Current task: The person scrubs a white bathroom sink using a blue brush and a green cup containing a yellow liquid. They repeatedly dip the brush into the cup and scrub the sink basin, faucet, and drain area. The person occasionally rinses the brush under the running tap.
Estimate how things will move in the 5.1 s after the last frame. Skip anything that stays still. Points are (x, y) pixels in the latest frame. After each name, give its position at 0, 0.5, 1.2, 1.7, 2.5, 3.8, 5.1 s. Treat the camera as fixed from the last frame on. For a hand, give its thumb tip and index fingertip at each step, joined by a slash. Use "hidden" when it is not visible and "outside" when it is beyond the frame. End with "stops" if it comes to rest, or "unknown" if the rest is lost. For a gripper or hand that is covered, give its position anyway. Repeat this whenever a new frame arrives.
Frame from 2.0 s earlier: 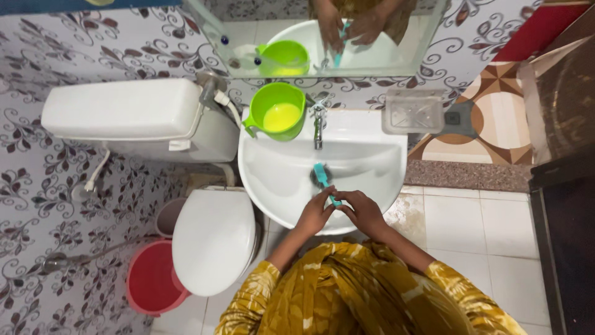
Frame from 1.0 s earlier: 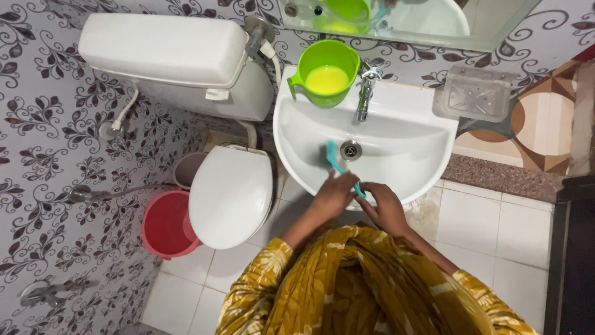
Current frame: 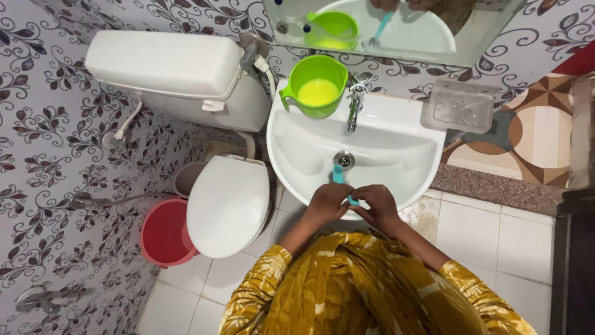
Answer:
blue scrub brush: (342, 184) (338, 171) (348, 173) (350, 177) (346, 170) (354, 183) (377, 181)
left hand: (348, 204)/(352, 191) (344, 199)/(349, 183) (347, 201)/(350, 185) (350, 202)/(354, 187) (342, 190)/(343, 175) (342, 202)/(347, 190) (356, 223)/(365, 213)
right hand: (351, 208)/(355, 195) (347, 200)/(352, 191) (348, 202)/(351, 193) (352, 204)/(354, 193) (342, 199)/(345, 180) (349, 204)/(350, 187) (373, 212)/(366, 199)

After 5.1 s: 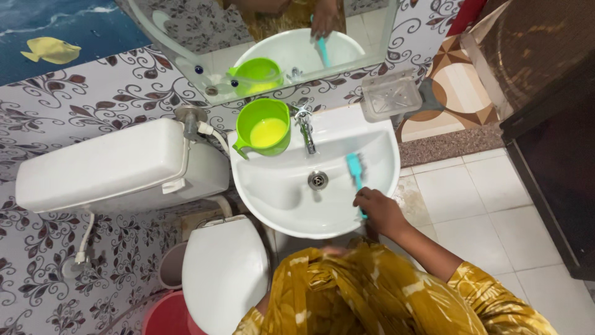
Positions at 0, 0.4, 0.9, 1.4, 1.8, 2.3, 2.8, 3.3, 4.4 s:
blue scrub brush: (359, 184) (367, 180) (358, 193) (335, 206) (344, 199) (345, 196) (337, 203) (337, 205) (325, 193)
left hand: (360, 232)/(363, 218) (359, 230)/(362, 223) (327, 248)/(359, 249) (340, 221)/(341, 208) (356, 227)/(354, 215) (349, 227)/(348, 217) (340, 223)/(339, 209) (336, 217)/(337, 206) (334, 215)/(330, 203)
right hand: (369, 214)/(358, 206) (378, 208)/(367, 198) (369, 220)/(357, 211) (357, 231)/(345, 218) (348, 224)/(349, 207) (348, 219)/(347, 206) (344, 217)/(341, 203) (341, 216)/(337, 203) (339, 212)/(333, 195)

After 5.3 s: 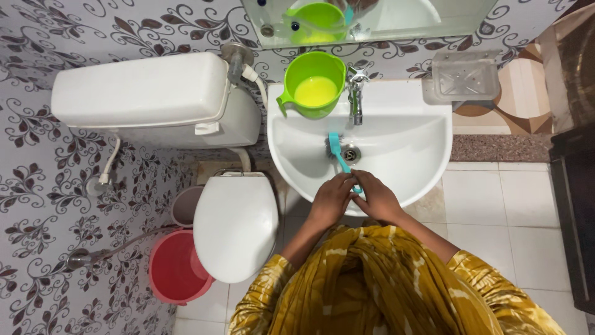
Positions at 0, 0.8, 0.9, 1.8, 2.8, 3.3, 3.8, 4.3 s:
blue scrub brush: (344, 165) (338, 170) (332, 170) (361, 164) (346, 171) (349, 173) (360, 174) (361, 178)
left hand: (353, 197)/(356, 182) (348, 206)/(349, 193) (345, 204)/(347, 193) (345, 202)/(349, 188) (350, 208)/(351, 197) (341, 191)/(341, 182) (361, 193)/(359, 183) (364, 196)/(367, 182)
right hand: (354, 196)/(354, 169) (348, 200)/(331, 180) (347, 198)/(333, 175) (352, 194)/(349, 178) (346, 204)/(342, 179) (347, 191)/(346, 177) (361, 192)/(361, 177) (366, 194)/(365, 180)

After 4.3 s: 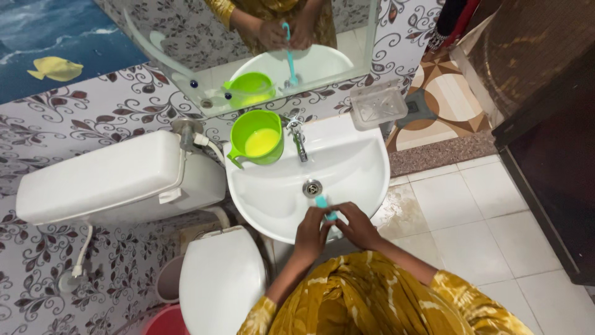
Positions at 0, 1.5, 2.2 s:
left hand: (332, 222)/(330, 209) (319, 212)/(321, 208) (323, 211)/(317, 203)
right hand: (337, 221)/(332, 208) (326, 219)/(316, 208) (328, 215)/(319, 203)

